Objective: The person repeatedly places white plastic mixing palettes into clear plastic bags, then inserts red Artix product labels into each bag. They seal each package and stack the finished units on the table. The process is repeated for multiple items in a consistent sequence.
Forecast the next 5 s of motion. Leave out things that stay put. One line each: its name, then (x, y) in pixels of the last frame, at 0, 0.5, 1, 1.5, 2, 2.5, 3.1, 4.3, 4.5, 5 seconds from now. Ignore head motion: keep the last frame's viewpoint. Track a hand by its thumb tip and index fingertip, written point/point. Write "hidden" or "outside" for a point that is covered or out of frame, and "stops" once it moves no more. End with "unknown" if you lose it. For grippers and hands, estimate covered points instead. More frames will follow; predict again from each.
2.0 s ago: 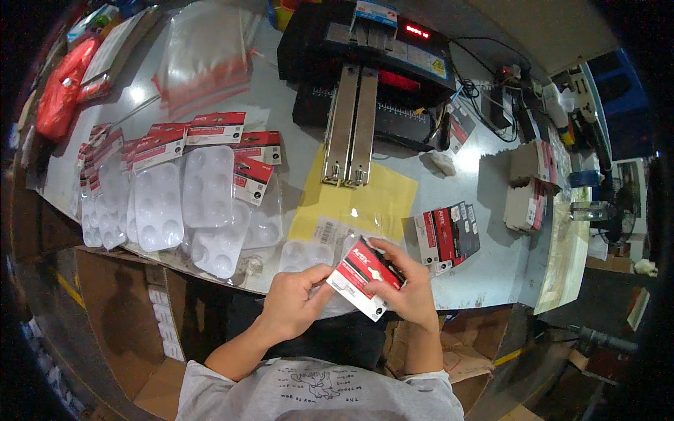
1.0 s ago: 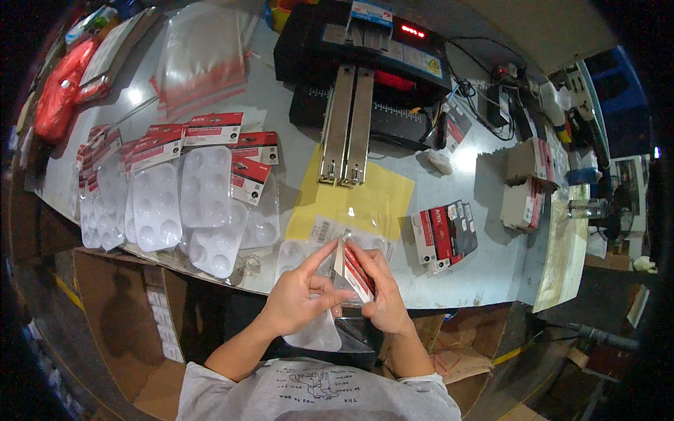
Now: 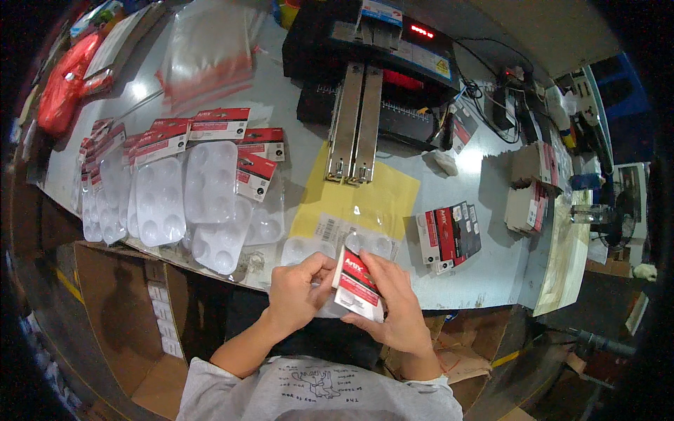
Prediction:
white palette in clear bag: (331, 300) (339, 310) (335, 294) (325, 297) (330, 299) (346, 298) (348, 298) (337, 303) (340, 302) (348, 303)
red Artix label card: (358, 284) (371, 263) (370, 282) (351, 291) (368, 278) (375, 277) (378, 277) stops
left hand: (338, 277)/(336, 271) (360, 292)/(363, 274) (339, 257)/(333, 245) (342, 263)/(335, 247) (332, 277)/(344, 262) (339, 289)/(346, 272) (344, 290)/(348, 275) (340, 278)/(338, 270) (343, 281)/(342, 272) (351, 288)/(348, 281)
right hand: (348, 313)/(373, 250) (378, 283)/(370, 253) (346, 321)/(380, 249) (353, 287)/(367, 256) (379, 269)/(380, 253) (388, 272)/(391, 252) (394, 273)/(393, 250) (369, 282)/(376, 263) (368, 284)/(377, 265) (377, 276)/(381, 258)

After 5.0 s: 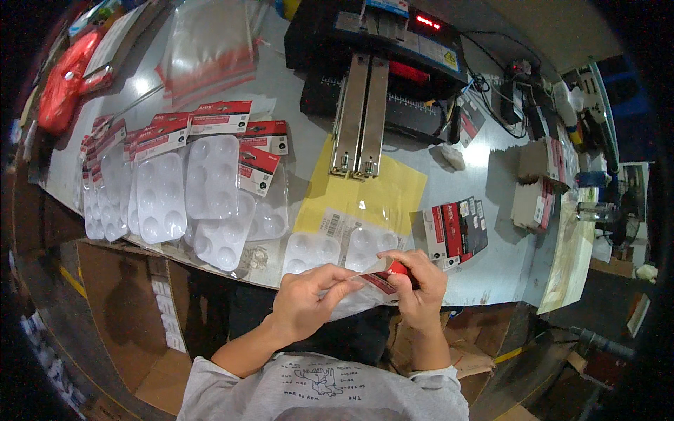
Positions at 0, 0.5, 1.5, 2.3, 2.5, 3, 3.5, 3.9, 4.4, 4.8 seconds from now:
white palette in clear bag: (353, 301) (352, 306) (360, 299) (322, 299) (325, 302) (315, 293) (319, 292) (326, 236) (190, 212) (203, 185)
red Artix label card: (384, 279) (386, 281) (388, 275) (367, 250) (368, 249) (340, 227) (336, 220) (334, 161) (176, 133) (165, 129)
left hand: (356, 285)/(353, 278) (357, 289)/(357, 279) (359, 284)/(359, 275) (313, 259)/(313, 258) (312, 259)/(311, 260) (293, 243)/(294, 240) (294, 233)/(298, 242) (302, 171)/(303, 186) (156, 166)/(162, 164) (311, 237)/(290, 215)
right hand: (382, 273)/(387, 255) (388, 266)/(393, 252) (397, 259)/(397, 257) (382, 236)/(382, 235) (381, 234)/(378, 237) (374, 253)/(366, 257) (370, 250)/(365, 254) (374, 194)/(367, 200) (442, 227)/(478, 215) (430, 230)/(471, 214)

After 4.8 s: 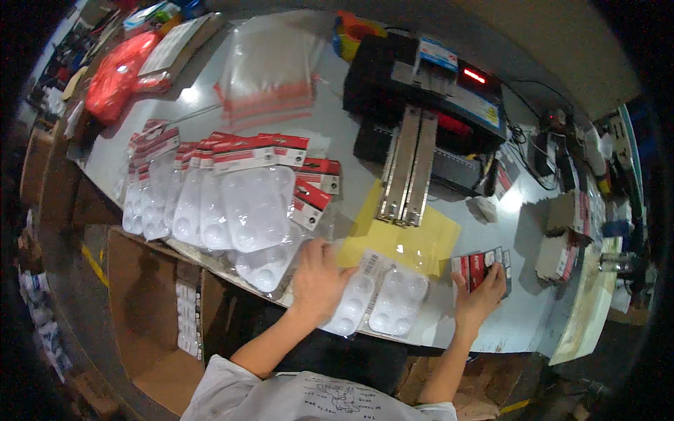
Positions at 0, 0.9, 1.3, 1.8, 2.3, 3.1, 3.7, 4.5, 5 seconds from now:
white palette in clear bag: (252, 207) (252, 207) (232, 204) (334, 298) (363, 312) (358, 313) (369, 302) (380, 275) (383, 291)
red Artix label card: (244, 156) (244, 156) (225, 152) (358, 237) (392, 255) (387, 250) (393, 244) (408, 213) (399, 229)
left hand: (347, 271)/(330, 249) (368, 238)/(369, 223) (296, 196)/(258, 181) (322, 302)/(308, 277) (353, 263)/(364, 272) (350, 264)/(354, 272) (353, 253)/(360, 260) (360, 225)/(364, 233) (357, 249)/(361, 256)
right hand: (458, 277)/(497, 264) (431, 259)/(451, 238) (383, 275)/(383, 267) (365, 295)/(366, 280) (404, 289)/(391, 285) (406, 279)/(400, 284) (412, 270)/(405, 278) (422, 242)/(412, 246) (420, 267)/(410, 274)

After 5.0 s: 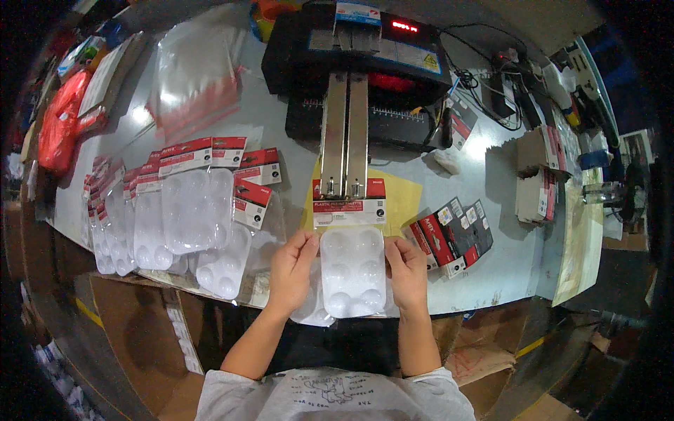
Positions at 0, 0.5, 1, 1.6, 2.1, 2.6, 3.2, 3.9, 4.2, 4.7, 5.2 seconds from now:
white palette in clear bag: (353, 272) (356, 293) (367, 329) (363, 311) (351, 346) (361, 320) (373, 299) (183, 204) stops
red Artix label card: (350, 204) (359, 230) (362, 272) (373, 292) (384, 280) (374, 283) (394, 258) (157, 166) stops
white palette in clear bag: (311, 305) (311, 305) (311, 305) (311, 305) (311, 305) (311, 305) (311, 305) (311, 305) (321, 289) (327, 296) (308, 309)
left hand: (314, 235)/(320, 241) (336, 261)/(334, 252) (365, 310)/(380, 277) (360, 295)/(361, 282) (336, 299)/(344, 289) (355, 315)/(354, 309) (374, 300)/(376, 293) (269, 261)/(258, 241) (306, 269)/(288, 256) (300, 272)/(295, 272) (290, 274)/(288, 263)
right hand: (387, 238)/(377, 247) (391, 263)/(396, 256) (386, 302)/(381, 299) (371, 309)/(377, 302) (364, 330)/(359, 302) (368, 318)/(373, 305) (406, 288)/(416, 278) (482, 263)/(490, 253) (425, 244)/(461, 218) (426, 236)/(464, 203) (451, 167)/(458, 154)

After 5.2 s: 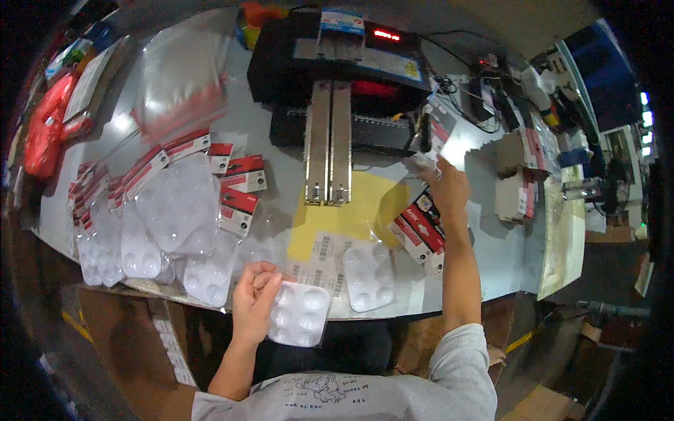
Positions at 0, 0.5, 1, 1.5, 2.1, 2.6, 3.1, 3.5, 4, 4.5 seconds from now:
white palette in clear bag: (298, 313) (317, 326) (324, 321) (327, 326) (335, 332) (334, 340) (334, 340) (341, 336) (314, 315) (312, 306)
red Artix label card: (418, 226) (419, 216) (411, 267) (355, 297) (375, 283) (359, 292) (356, 295) (351, 288) (313, 255) (312, 246)
left hand: (278, 280)/(275, 269) (301, 298)/(307, 292) (324, 300)/(329, 290) (329, 301)/(333, 292) (333, 304)/(337, 299) (338, 309)/(331, 305) (333, 306)/(332, 303) (319, 297)/(322, 298) (281, 272)/(289, 271) (278, 256)/(285, 268)
right hand: (431, 170)/(438, 157) (412, 226)/(443, 199) (390, 286)/(413, 237) (343, 308)/(343, 272) (361, 291)/(374, 269) (361, 275)/(365, 272) (357, 281)/(359, 277) (366, 258)/(357, 256) (356, 276)/(350, 283) (353, 263)/(348, 270)

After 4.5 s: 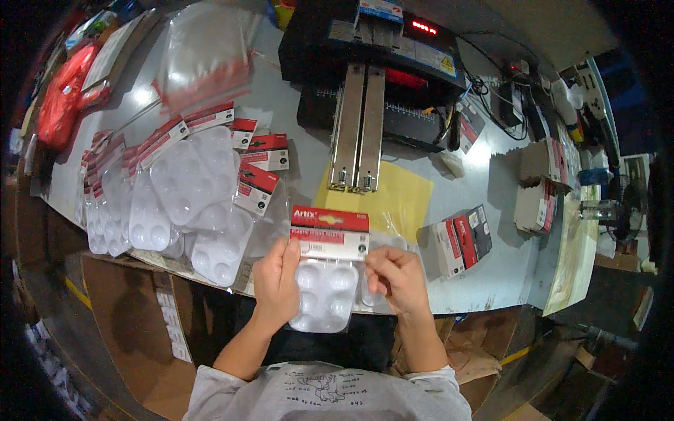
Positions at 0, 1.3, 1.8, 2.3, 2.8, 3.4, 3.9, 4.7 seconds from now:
white palette in clear bag: (323, 296) (330, 267) (328, 241) (231, 239) (173, 189) stops
white palette in clear bag: (375, 284) (375, 284) (375, 284) (375, 284) (392, 270) (340, 319) (336, 307) (346, 303)
red Artix label card: (330, 233) (338, 203) (332, 177) (228, 165) (184, 131) stops
red Artix label card: (457, 243) (457, 243) (457, 243) (457, 237) (456, 237) (394, 252) (371, 268) (359, 263)
left hand: (294, 240)/(299, 253) (304, 210)/(304, 225) (303, 183)/(307, 200) (199, 181)/(194, 178) (367, 245)/(353, 239) (336, 281)/(347, 280) (333, 280)/(337, 280) (319, 271)/(322, 269)
right hand: (370, 255)/(364, 262) (375, 225)/(369, 230) (377, 204)/(369, 207) (456, 231)/(483, 220) (442, 243)/(479, 222) (383, 263)/(401, 241) (367, 257)/(377, 250) (370, 250)/(372, 242)

